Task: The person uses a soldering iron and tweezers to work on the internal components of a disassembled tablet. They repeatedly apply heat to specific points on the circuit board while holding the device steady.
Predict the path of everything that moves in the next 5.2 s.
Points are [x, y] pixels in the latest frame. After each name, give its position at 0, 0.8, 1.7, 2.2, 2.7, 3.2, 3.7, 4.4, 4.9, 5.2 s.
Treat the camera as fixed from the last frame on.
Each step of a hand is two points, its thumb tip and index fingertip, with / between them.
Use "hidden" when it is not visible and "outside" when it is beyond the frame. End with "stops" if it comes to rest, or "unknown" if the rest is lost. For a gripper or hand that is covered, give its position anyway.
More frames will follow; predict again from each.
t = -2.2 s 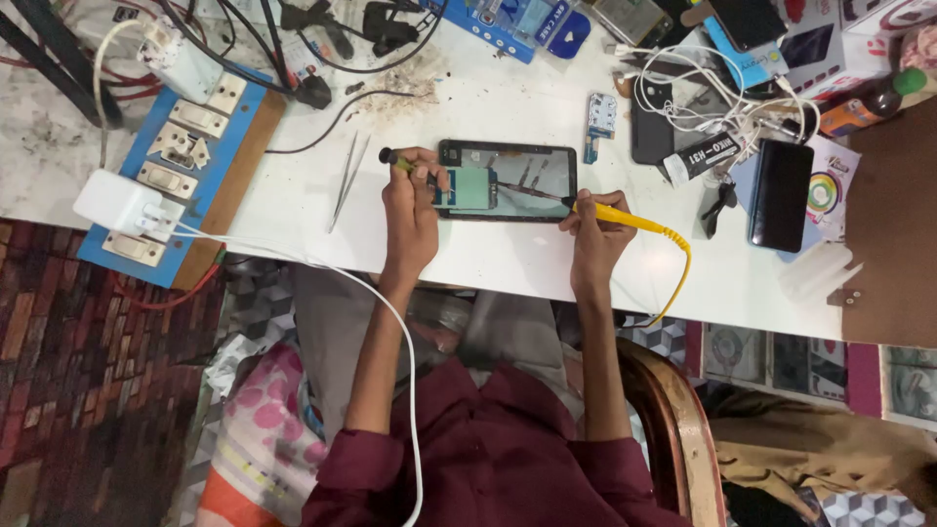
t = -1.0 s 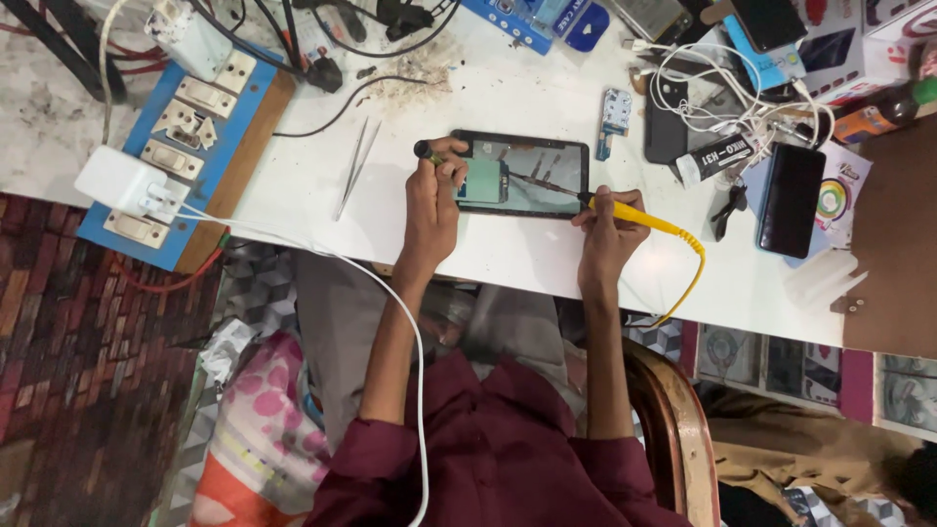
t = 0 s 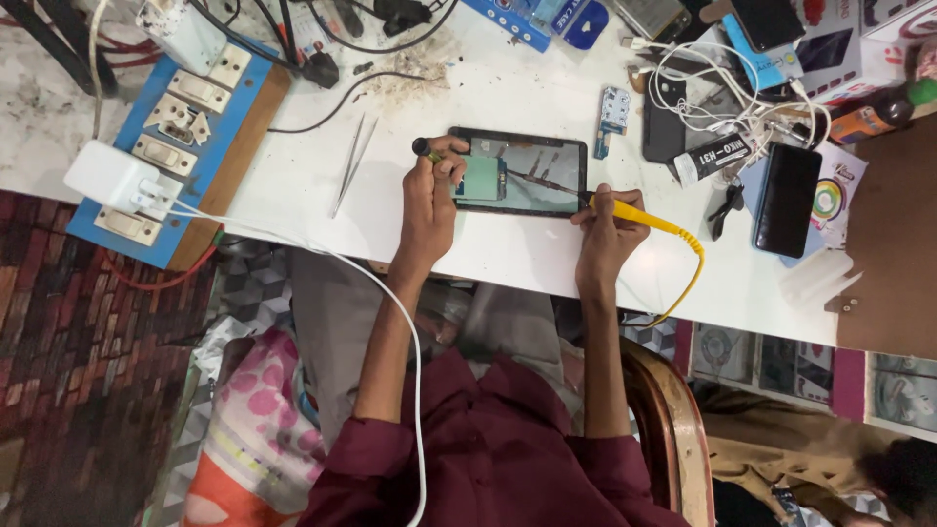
green and black precision screwdriver: [433, 154] [436, 159] [442, 157] [443, 154] [449, 167] [444, 160] [439, 162] [471, 154] [458, 149] [459, 153]
left hand: [444, 156]/[464, 152] [450, 159]/[467, 155] [452, 160]/[470, 159] [451, 163]/[469, 160] [458, 167]/[470, 157] [456, 167]/[471, 160] [453, 162]/[470, 158] [477, 164]/[499, 155] [476, 153]/[487, 156] [472, 156]/[487, 159]

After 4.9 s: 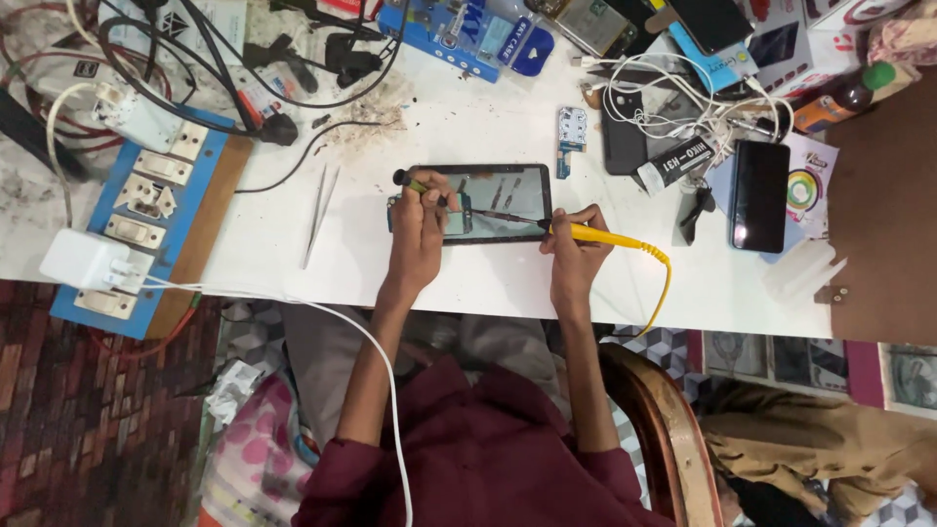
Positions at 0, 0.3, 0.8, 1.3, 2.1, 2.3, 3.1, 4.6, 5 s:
yellow soldering iron: [577, 231] [577, 234] [578, 237] [575, 239] [587, 243] [581, 236] [571, 258] stops
right hand: [559, 211]/[568, 230] [558, 214]/[570, 231] [558, 216]/[572, 233] [549, 216]/[564, 234] [587, 224]/[582, 236] [571, 231]/[578, 226] [550, 243]/[572, 257] [555, 239]/[575, 255] [555, 235]/[575, 252]

